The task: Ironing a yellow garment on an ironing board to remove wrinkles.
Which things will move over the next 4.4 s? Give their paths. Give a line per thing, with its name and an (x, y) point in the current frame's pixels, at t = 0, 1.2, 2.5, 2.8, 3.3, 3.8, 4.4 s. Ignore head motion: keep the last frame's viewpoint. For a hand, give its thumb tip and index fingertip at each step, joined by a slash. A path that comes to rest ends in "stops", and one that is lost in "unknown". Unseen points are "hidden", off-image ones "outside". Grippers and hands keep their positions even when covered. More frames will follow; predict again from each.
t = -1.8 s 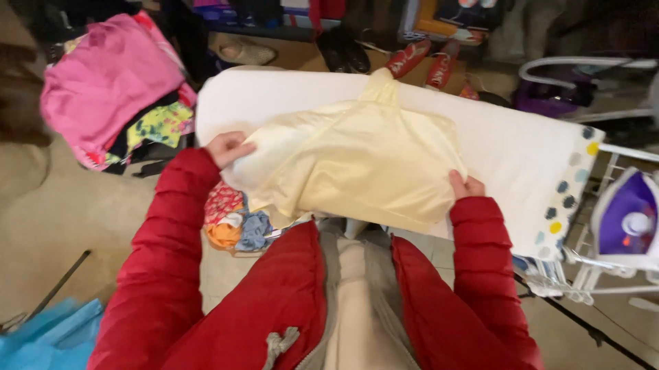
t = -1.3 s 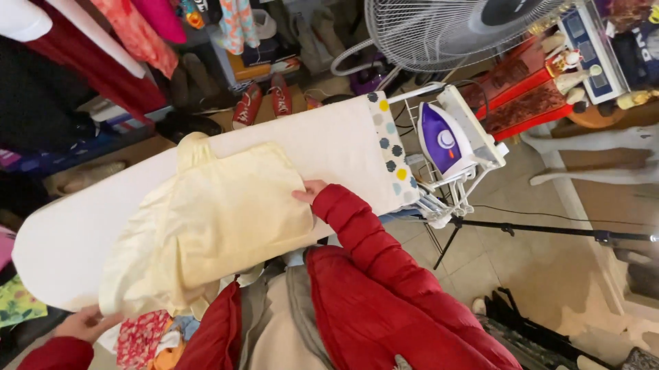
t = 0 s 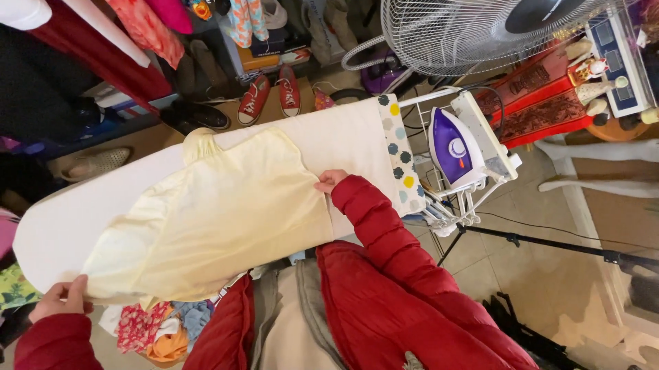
pale yellow garment: (214, 219) (229, 211) (228, 214) (234, 211) (239, 206) (243, 204) (244, 200)
left hand: (82, 278)/(85, 293) (97, 276)/(90, 287) (118, 237)/(117, 244) (143, 203)/(138, 208) (160, 184)/(156, 186) (174, 175)/(168, 178) (171, 165)/(167, 171)
right hand: (315, 186)/(318, 186) (322, 200)/(328, 196) (317, 198)/(324, 198) (302, 164)/(311, 164) (279, 131)/(286, 131) (283, 129)/(288, 127) (294, 156)/(308, 152)

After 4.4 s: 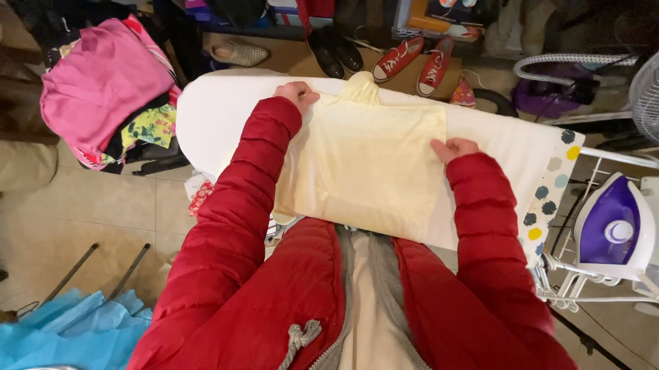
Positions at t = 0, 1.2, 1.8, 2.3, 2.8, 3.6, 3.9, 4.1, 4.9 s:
pale yellow garment: (360, 162) (343, 156) (343, 157) (345, 162) stops
left hand: (317, 97)/(311, 100) (240, 139)/(235, 135) (220, 180)/(210, 172) (217, 175)/(203, 172) (209, 173)/(204, 169) (216, 176)/(209, 173) (218, 175)/(208, 173) (217, 174)/(207, 173) (220, 166)/(217, 161)
right hand: (432, 147)/(445, 149) (430, 222)/(435, 217) (431, 231)/(435, 223) (437, 231)/(443, 224) (438, 230)/(444, 223) (433, 191)/(437, 195) (434, 131)/(443, 134) (440, 118)/(443, 119) (429, 207)/(437, 190)

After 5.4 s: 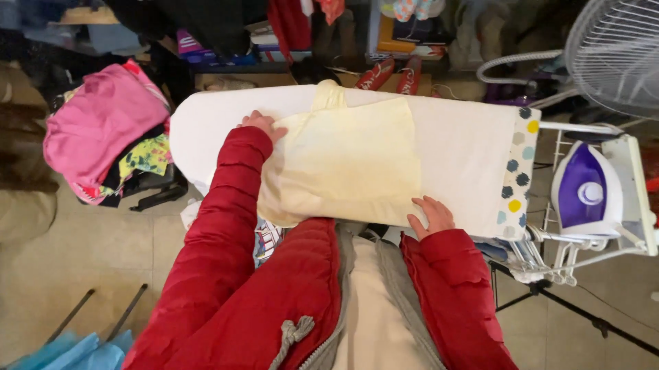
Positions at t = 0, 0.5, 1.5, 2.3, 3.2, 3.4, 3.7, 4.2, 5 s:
purple and white iron: (586, 190) (583, 189) (592, 247) (376, 189) (390, 149) (394, 147) (389, 156) (398, 143) (387, 151)
left hand: (285, 128)/(271, 125) (281, 124)/(277, 119) (261, 147)/(270, 138) (266, 152)/(270, 138) stops
right hand: (411, 214)/(414, 200) (602, 190)/(618, 184) (609, 249)/(624, 244) (374, 189)/(373, 163) (383, 143)/(387, 121) (388, 140)/(393, 118) (386, 146)/(388, 123) (396, 135)/(401, 112) (382, 150)/(376, 126)

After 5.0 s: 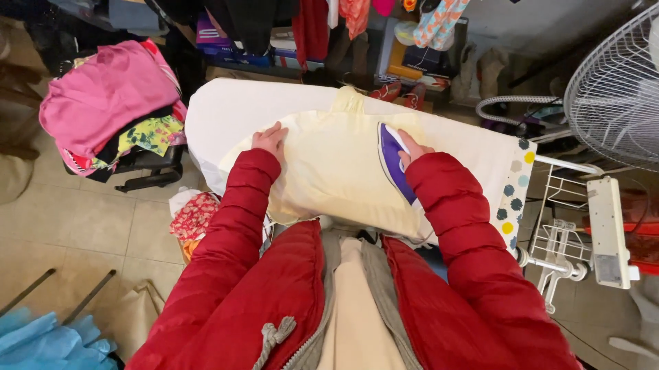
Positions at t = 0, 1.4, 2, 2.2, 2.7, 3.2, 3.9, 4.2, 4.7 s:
purple and white iron: (397, 161) (362, 170) (347, 161) (338, 153) (341, 136) (335, 139) (337, 151) (337, 160) (335, 155)
left hand: (280, 143)/(285, 132) (284, 141)/(287, 133) (306, 115)/(300, 115) (307, 114)/(301, 115) (308, 115)/(301, 116) (309, 117)/(301, 117) (309, 117)/(302, 116) (309, 116)/(302, 116) (306, 112)/(300, 115)
right hand: (399, 156)/(395, 133) (362, 165)/(358, 145) (351, 161)/(338, 149) (344, 152)/(333, 140) (348, 134)/(341, 119) (342, 135)/(333, 120) (344, 153)/(328, 140) (341, 162)/(327, 150) (340, 160)/(329, 145)

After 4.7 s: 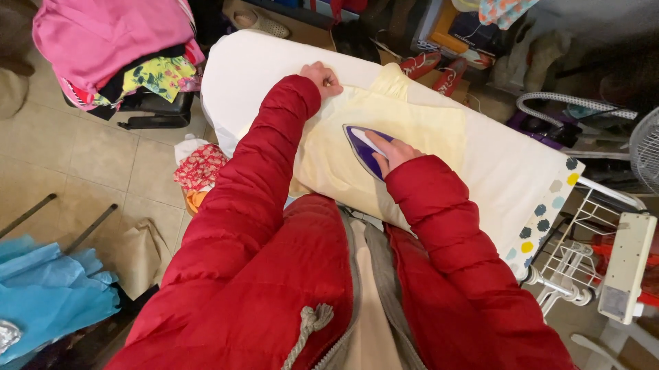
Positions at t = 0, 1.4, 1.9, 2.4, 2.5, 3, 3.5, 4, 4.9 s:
purple and white iron: (371, 150) (368, 171) (366, 176) (368, 178) (371, 177) (394, 155) (423, 141) (405, 172) (451, 139)
right hand: (375, 157)/(366, 137) (368, 175)/(355, 161) (366, 180)/(353, 166) (372, 184)/(356, 171) (373, 180)/(359, 167) (398, 159)/(391, 138) (432, 139)/(429, 118) (414, 174)/(406, 152) (459, 137)/(461, 115)

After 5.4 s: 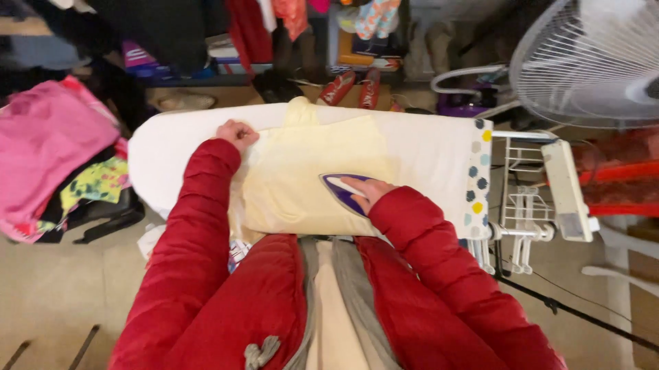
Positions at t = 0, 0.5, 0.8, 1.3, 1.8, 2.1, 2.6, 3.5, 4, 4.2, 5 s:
pale yellow garment: (299, 179) (303, 173) (304, 177) (304, 183) (296, 185) (294, 182) (286, 183) (274, 188) (275, 189) (272, 190) (269, 194)
purple and white iron: (353, 193) (357, 187) (367, 164) (367, 160) (352, 170) (342, 188) (324, 194) (305, 195) (297, 171) (310, 158) (302, 177)
left hand: (260, 135)/(253, 134) (254, 133)/(248, 134) (233, 146)/(222, 146) (233, 155)/(224, 156) (233, 155)/(224, 156) (235, 155)/(227, 155) (235, 154)/(227, 154) (227, 152)/(221, 157) (227, 153)/(220, 158) (225, 154)/(220, 159) (216, 166)/(205, 169)
right hand: (355, 194)/(341, 178) (368, 195)/(358, 171) (370, 174)/(369, 152) (374, 167)/(369, 143) (365, 176)/(354, 152) (358, 191)/(340, 170) (344, 195)/(323, 179) (324, 191)/(300, 186) (314, 168)/(299, 151) (324, 157)/(315, 135) (316, 173)/(302, 156)

